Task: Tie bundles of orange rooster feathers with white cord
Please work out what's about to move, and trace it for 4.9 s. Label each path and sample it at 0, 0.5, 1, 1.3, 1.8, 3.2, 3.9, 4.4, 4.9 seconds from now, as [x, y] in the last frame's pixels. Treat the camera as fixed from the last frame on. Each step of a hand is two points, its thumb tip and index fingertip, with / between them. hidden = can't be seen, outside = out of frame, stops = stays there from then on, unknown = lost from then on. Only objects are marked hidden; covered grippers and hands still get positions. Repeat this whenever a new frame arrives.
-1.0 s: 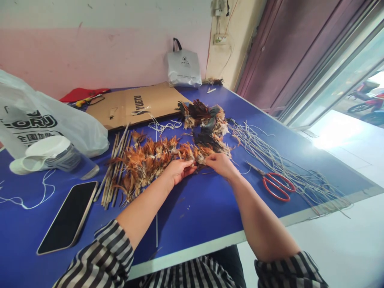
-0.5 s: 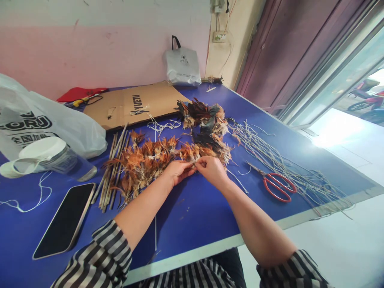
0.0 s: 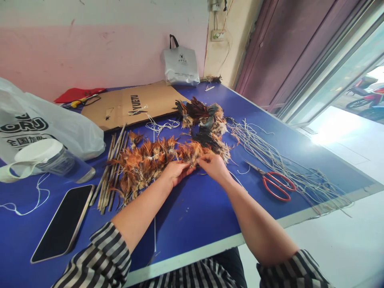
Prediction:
orange rooster feather bundle: [191, 154] [192, 154] [191, 152] [191, 153] [187, 155] [175, 169] stops
left hand: [193, 164]/[191, 162] [192, 164]/[193, 161] [196, 165]/[195, 166] [194, 164]/[193, 165] [180, 160]/[181, 159] [177, 173]/[178, 173] [181, 180]/[181, 180] [180, 177]/[182, 175] [184, 181]/[182, 182]
right hand: [199, 161]/[198, 164] [195, 159]/[199, 165] [196, 161]/[198, 167] [194, 162]/[195, 166] [201, 162]/[202, 164] [185, 166]/[191, 170] [181, 174]/[182, 175] stops

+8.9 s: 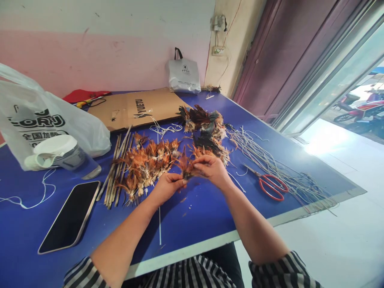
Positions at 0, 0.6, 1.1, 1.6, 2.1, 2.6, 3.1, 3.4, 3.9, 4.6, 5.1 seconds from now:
orange rooster feather bundle: [187, 168] [187, 168] [186, 166] [184, 167] [179, 164] [178, 165] [186, 169] [183, 167] [186, 169] [179, 166] [178, 165]
short white cord: [236, 182] [236, 182] [236, 182] [236, 182] [236, 182] [239, 176] [204, 176] [188, 176] [189, 180] [186, 184] [186, 183]
left hand: [188, 182]/[186, 188] [189, 183]/[186, 190] [184, 179]/[183, 185] [184, 178]/[183, 184] [186, 178]/[185, 180] [187, 178]/[185, 180] [194, 184]/[193, 187] [192, 181]/[190, 184] [193, 181]/[191, 185] [187, 177]/[185, 181] [186, 177]/[184, 181]
right hand: [194, 165]/[194, 165] [189, 178]/[188, 173] [195, 176]/[195, 157] [217, 152]/[216, 152] [244, 180]/[243, 180] [244, 184]/[243, 188] [203, 184]/[205, 185] [192, 184]/[192, 185] [195, 184]/[192, 187] [221, 176]/[219, 177] [243, 159]/[242, 157]

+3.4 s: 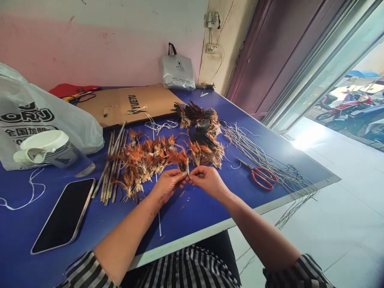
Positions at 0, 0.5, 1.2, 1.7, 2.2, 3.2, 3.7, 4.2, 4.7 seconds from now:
orange rooster feather bundle: [181, 162] [184, 163] [176, 161] [176, 159] [170, 156] [177, 163] [176, 161] [187, 184] [181, 157]
short white cord: [188, 168] [189, 171] [186, 175] [186, 174] [177, 164] [189, 168] [187, 166] [187, 180] [185, 165]
left hand: [190, 174]/[188, 177] [191, 174]/[189, 178] [186, 171]/[183, 174] [184, 170]/[182, 175] [178, 165]/[176, 170] [183, 175]/[181, 177] [181, 173]/[180, 176] [188, 188]/[185, 195] [183, 168]/[182, 172]
right hand: [190, 178]/[189, 178] [193, 178]/[190, 180] [217, 169]/[215, 170] [238, 153]/[236, 151] [177, 169]/[179, 170] [191, 169]/[189, 171] [191, 166]/[189, 168] [184, 177]/[184, 179] [185, 167]/[185, 168]

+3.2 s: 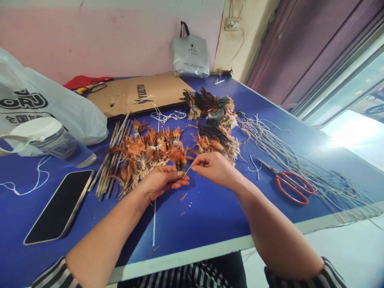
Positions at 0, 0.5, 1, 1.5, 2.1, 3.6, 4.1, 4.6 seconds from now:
orange rooster feather bundle: [179, 160] [178, 158] [189, 187] [184, 153] [185, 162] [182, 158] stops
short white cord: [188, 170] [186, 167] [185, 187] [184, 165] [182, 166] [181, 169] stops
left hand: [185, 175]/[183, 178] [183, 172]/[181, 176] [191, 191]/[186, 200] [185, 167]/[183, 172] [185, 170]/[184, 176] [180, 170]/[183, 169] [181, 172]/[178, 171] [180, 172]/[178, 171]
right hand: [196, 168]/[193, 171] [195, 165]/[192, 167] [185, 178]/[186, 181] [187, 166]/[187, 167] [184, 173]/[187, 176] [186, 167]/[188, 170] [187, 177]/[180, 176] [185, 177]/[179, 179]

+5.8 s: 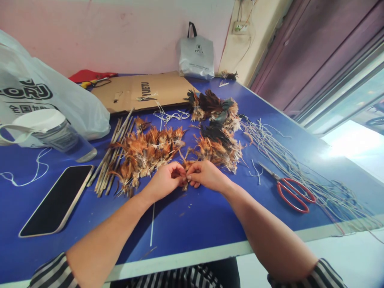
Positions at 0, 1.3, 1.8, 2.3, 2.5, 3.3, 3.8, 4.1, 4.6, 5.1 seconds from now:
short white cord: [185, 178] [181, 180] [177, 181] [184, 181] stops
left hand: [190, 181]/[186, 176] [181, 179]/[175, 185] [175, 183]/[173, 180] [185, 182]/[183, 184] [187, 182]/[184, 186] [193, 184]/[184, 183] [190, 185]/[187, 184] [189, 184]/[185, 185] [188, 185]/[183, 184] [189, 186]/[182, 183]
right hand: [188, 178]/[187, 180] [190, 182]/[184, 186] [191, 181]/[182, 184] [190, 180]/[184, 185] [192, 180]/[187, 184] [193, 180]/[186, 171] [192, 179]/[183, 170] [188, 178]/[183, 170] [192, 181]/[185, 182] [190, 181]/[186, 183]

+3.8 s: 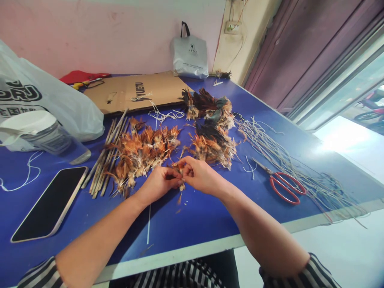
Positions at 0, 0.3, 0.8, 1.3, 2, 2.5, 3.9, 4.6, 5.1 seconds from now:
right hand: [187, 177]/[179, 168] [184, 175]/[178, 168] [187, 178]/[180, 180] [185, 178]/[182, 181] [185, 179]/[181, 181] [188, 178]/[184, 182] [188, 179]/[185, 183] stops

